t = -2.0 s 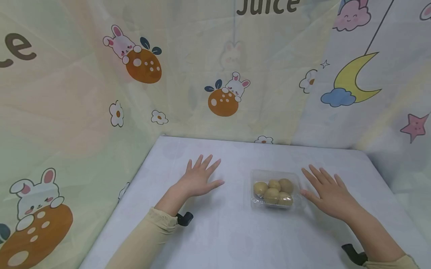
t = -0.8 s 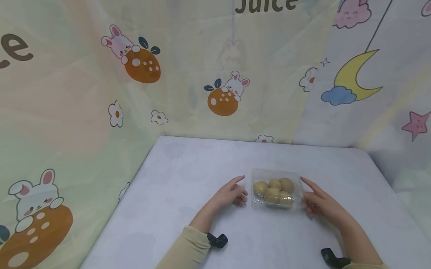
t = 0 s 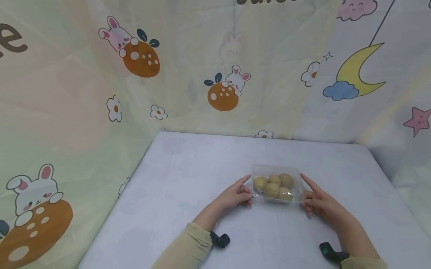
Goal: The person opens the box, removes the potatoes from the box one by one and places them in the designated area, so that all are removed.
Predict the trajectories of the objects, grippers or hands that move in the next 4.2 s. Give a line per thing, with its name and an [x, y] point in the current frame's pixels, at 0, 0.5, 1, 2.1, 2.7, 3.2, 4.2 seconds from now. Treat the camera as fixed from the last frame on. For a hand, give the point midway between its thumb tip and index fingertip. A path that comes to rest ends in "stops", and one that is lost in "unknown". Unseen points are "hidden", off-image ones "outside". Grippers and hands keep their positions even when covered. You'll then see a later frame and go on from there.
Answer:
right hand: [306, 188] [305, 187] [305, 187] [301, 189] [301, 188] [301, 178] [299, 177]

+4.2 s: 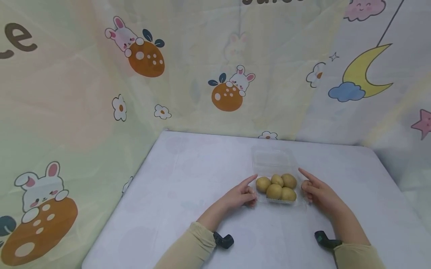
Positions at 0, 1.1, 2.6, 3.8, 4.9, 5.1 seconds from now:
round yellow potato: [263, 185] [263, 185] [264, 183] [263, 178] [242, 173] [240, 174]
left hand: [259, 186] [268, 181] [268, 185] [268, 179] [246, 174] [244, 175]

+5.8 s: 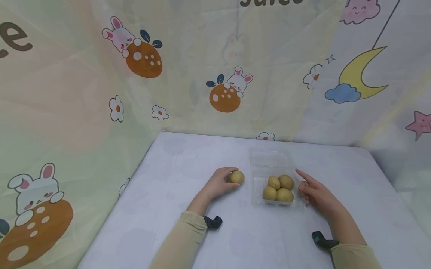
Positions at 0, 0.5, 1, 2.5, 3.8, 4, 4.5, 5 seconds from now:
left hand: [241, 178] [241, 179] [240, 179] [264, 169] [272, 193] [272, 194] [273, 198] [270, 199]

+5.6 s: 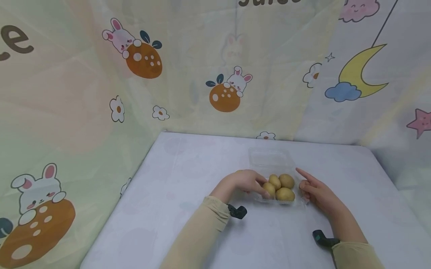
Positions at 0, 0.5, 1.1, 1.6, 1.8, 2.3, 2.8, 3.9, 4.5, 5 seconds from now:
oval yellow potato: [269, 190] [264, 181] [249, 170] [230, 168] [227, 169] [227, 173] stops
left hand: [272, 192] [268, 183] [253, 172] [234, 170] [230, 170] stops

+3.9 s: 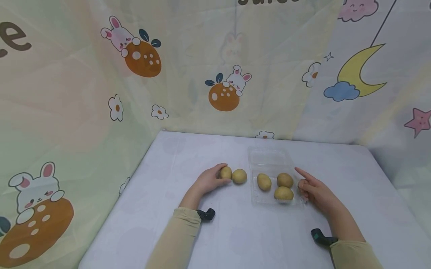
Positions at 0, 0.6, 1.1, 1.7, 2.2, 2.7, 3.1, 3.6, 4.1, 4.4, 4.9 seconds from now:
left hand: [231, 173] [230, 172] [230, 172] [242, 163] [264, 172] [270, 180] stops

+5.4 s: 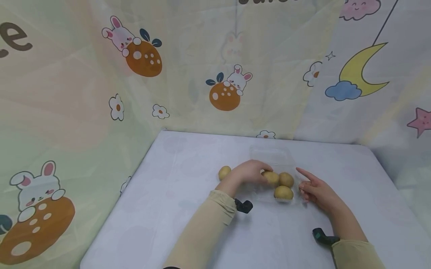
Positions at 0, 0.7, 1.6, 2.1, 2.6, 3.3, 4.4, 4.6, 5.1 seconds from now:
oblong yellow potato: [271, 178] [255, 167] [220, 162] [213, 168] stops
left hand: [273, 178] [258, 168] [222, 164] [214, 169] [215, 170] [215, 169] [251, 162] [261, 164] [276, 170]

